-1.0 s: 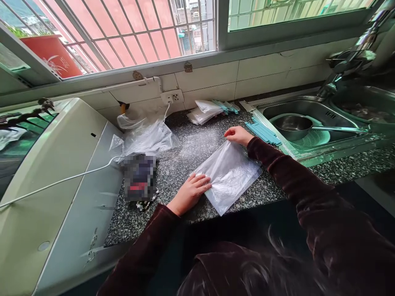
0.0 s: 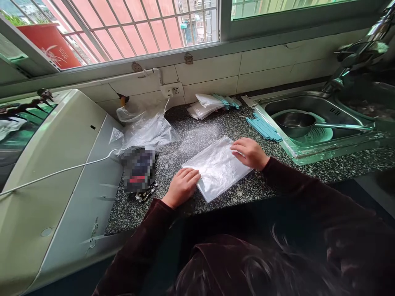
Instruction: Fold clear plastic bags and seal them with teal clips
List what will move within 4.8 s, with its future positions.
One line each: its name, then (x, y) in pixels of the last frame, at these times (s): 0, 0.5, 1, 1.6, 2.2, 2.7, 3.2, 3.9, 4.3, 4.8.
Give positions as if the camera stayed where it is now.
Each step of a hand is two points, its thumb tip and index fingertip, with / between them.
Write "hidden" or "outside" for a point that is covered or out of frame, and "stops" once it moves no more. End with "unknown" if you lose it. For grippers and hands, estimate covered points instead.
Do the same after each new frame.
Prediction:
clear plastic bag: (217, 168) (212, 179) (214, 174) (209, 160) (207, 159) (208, 163) (206, 162) (200, 149) (207, 166) (212, 160)
left hand: (196, 180)/(202, 177) (202, 215)/(206, 195) (198, 183)/(200, 181) (194, 170)/(187, 158) (192, 171)/(192, 166) (191, 174)/(189, 169) (188, 175)/(190, 167) (187, 142)/(189, 146) (199, 152)/(195, 160) (206, 169)/(206, 174)
right hand: (231, 154)/(229, 152) (229, 175)/(226, 176) (233, 172)/(230, 172) (231, 165)/(235, 170) (230, 168)/(234, 172) (229, 171)/(235, 173) (229, 170)/(230, 174) (218, 140)/(219, 138) (212, 148)/(213, 148) (219, 141)/(218, 142)

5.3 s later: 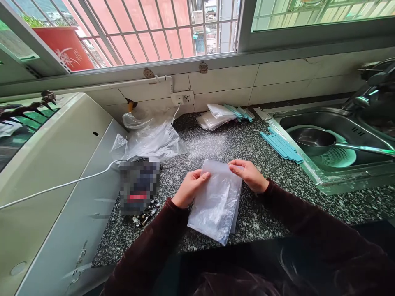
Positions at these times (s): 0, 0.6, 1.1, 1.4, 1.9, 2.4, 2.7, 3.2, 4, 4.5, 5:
clear plastic bag: (216, 200) (213, 203) (223, 174) (222, 181) (210, 174) (216, 186) (220, 200) (219, 188) (217, 191) (215, 190) (213, 191)
left hand: (213, 174)/(211, 181) (207, 169)/(208, 174) (216, 190)/(210, 190) (218, 191)/(213, 193) (205, 167)/(204, 169) (213, 172)/(211, 173) (209, 167)/(210, 173) (213, 172)/(211, 179) (213, 175)/(211, 179) (210, 175)/(208, 180) (209, 174)/(208, 176)
right hand: (227, 168)/(227, 170) (224, 174)/(230, 177) (239, 154)/(242, 157) (236, 157)/(240, 162) (218, 186)/(221, 186) (227, 168)/(226, 168) (225, 173)/(233, 176) (229, 164)/(235, 169) (275, 145)/(275, 146) (274, 148)/(279, 148) (272, 149)/(275, 151)

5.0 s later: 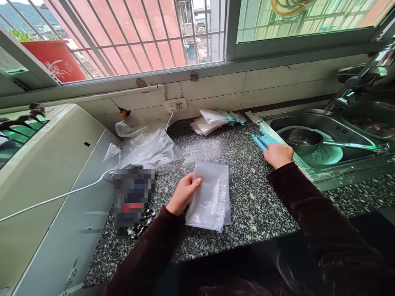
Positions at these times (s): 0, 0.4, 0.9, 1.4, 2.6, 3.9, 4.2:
clear plastic bag: (209, 196) (206, 195) (206, 199) (204, 201) hidden (209, 204) (208, 202)
teal sealing clip: (260, 144) (219, 157) (207, 169) (207, 170) (208, 174) (210, 178) (211, 175)
right hand: (265, 151)/(268, 151) (228, 162)/(229, 162) (220, 175)/(221, 173) (219, 174)/(220, 172) (216, 178)/(217, 173) stops

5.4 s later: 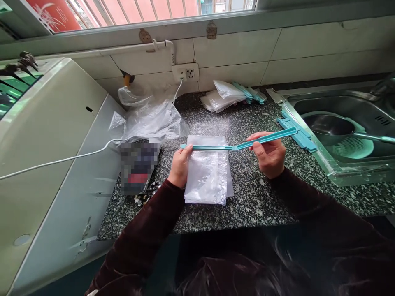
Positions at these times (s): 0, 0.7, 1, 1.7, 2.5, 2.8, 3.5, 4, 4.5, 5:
clear plastic bag: (207, 170) (209, 172) (210, 173) (212, 173) (214, 176) (214, 176) (210, 173) (213, 177) (214, 180) (214, 183)
teal sealing clip: (235, 148) (238, 150) (237, 152) (236, 150) (240, 149) (239, 152) (233, 149) (237, 151) (227, 155) (217, 155)
left hand: (193, 144)/(193, 149) (195, 146)/(196, 150) (197, 146)/(197, 151) (205, 151)/(204, 151) (206, 151)/(207, 154) (207, 151)/(209, 153) (202, 150)/(201, 151) (206, 152)/(205, 157) (210, 154)/(209, 159) (212, 156)/(209, 163)
right hand: (253, 142)/(252, 140) (252, 144)/(247, 142) (235, 156)/(235, 147) (236, 151)/(237, 150) (235, 150)/(236, 149) (234, 153)/(234, 153) (239, 152)/(238, 149) (238, 154)/(236, 152) (235, 158)/(230, 153) (231, 160)/(223, 155)

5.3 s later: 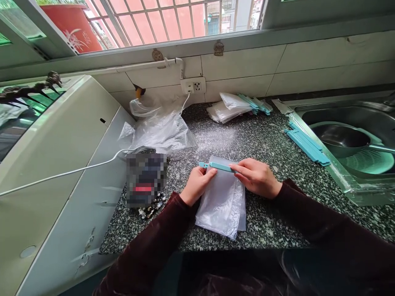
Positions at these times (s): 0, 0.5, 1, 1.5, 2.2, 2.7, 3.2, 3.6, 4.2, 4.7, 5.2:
clear plastic bag: (221, 197) (223, 197) (224, 201) (229, 206) (230, 205) (229, 199) (235, 176) (239, 183) (228, 181) (225, 181) (221, 175)
teal sealing clip: (220, 167) (219, 166) (224, 171) (226, 174) (227, 173) (229, 168) (241, 149) (242, 155) (217, 160) (212, 157) (209, 156)
left hand: (221, 170)/(213, 179) (222, 170)/(216, 173) (221, 168)/(215, 173) (224, 172)/(218, 176) (223, 170)/(218, 176) (226, 173)/(219, 179) (228, 177)/(222, 181) (228, 184)/(223, 185) (215, 165)/(213, 164) (211, 162)/(208, 163) (206, 160)/(204, 161)
right hand: (236, 173)/(228, 168) (235, 172)/(228, 167) (233, 174)/(230, 161) (232, 178)/(234, 177) (232, 176)/(233, 177) (234, 171)/(236, 173) (248, 155)/(249, 158) (247, 160)/(246, 160) (236, 160)/(238, 143) (229, 179)/(232, 180) (230, 178)/(233, 179)

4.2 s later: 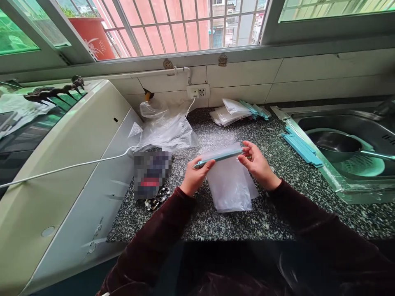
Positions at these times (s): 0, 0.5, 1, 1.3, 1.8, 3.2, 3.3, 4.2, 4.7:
clear plastic bag: (228, 178) (226, 177) (222, 171) (217, 166) (216, 169) (226, 158) (228, 152) (229, 109) (228, 112)
teal sealing clip: (219, 158) (215, 155) (212, 154) (205, 150) (204, 150) (230, 139) (233, 134) (244, 104) (243, 107)
left hand: (217, 161)/(215, 162) (213, 159)/(210, 161) (209, 157)/(206, 159) (202, 153)/(200, 154) (201, 152)/(197, 152) (220, 162)/(218, 162) (219, 156)/(217, 156) (229, 117)/(217, 108) (218, 121)/(207, 114)
right hand: (236, 158)/(238, 144) (229, 176)/(232, 177) (230, 174)/(233, 176) (234, 179)/(239, 182) (233, 180)/(239, 184) (243, 148)/(244, 147) (245, 143)/(245, 143) (246, 110)/(248, 111) (245, 111)/(247, 111)

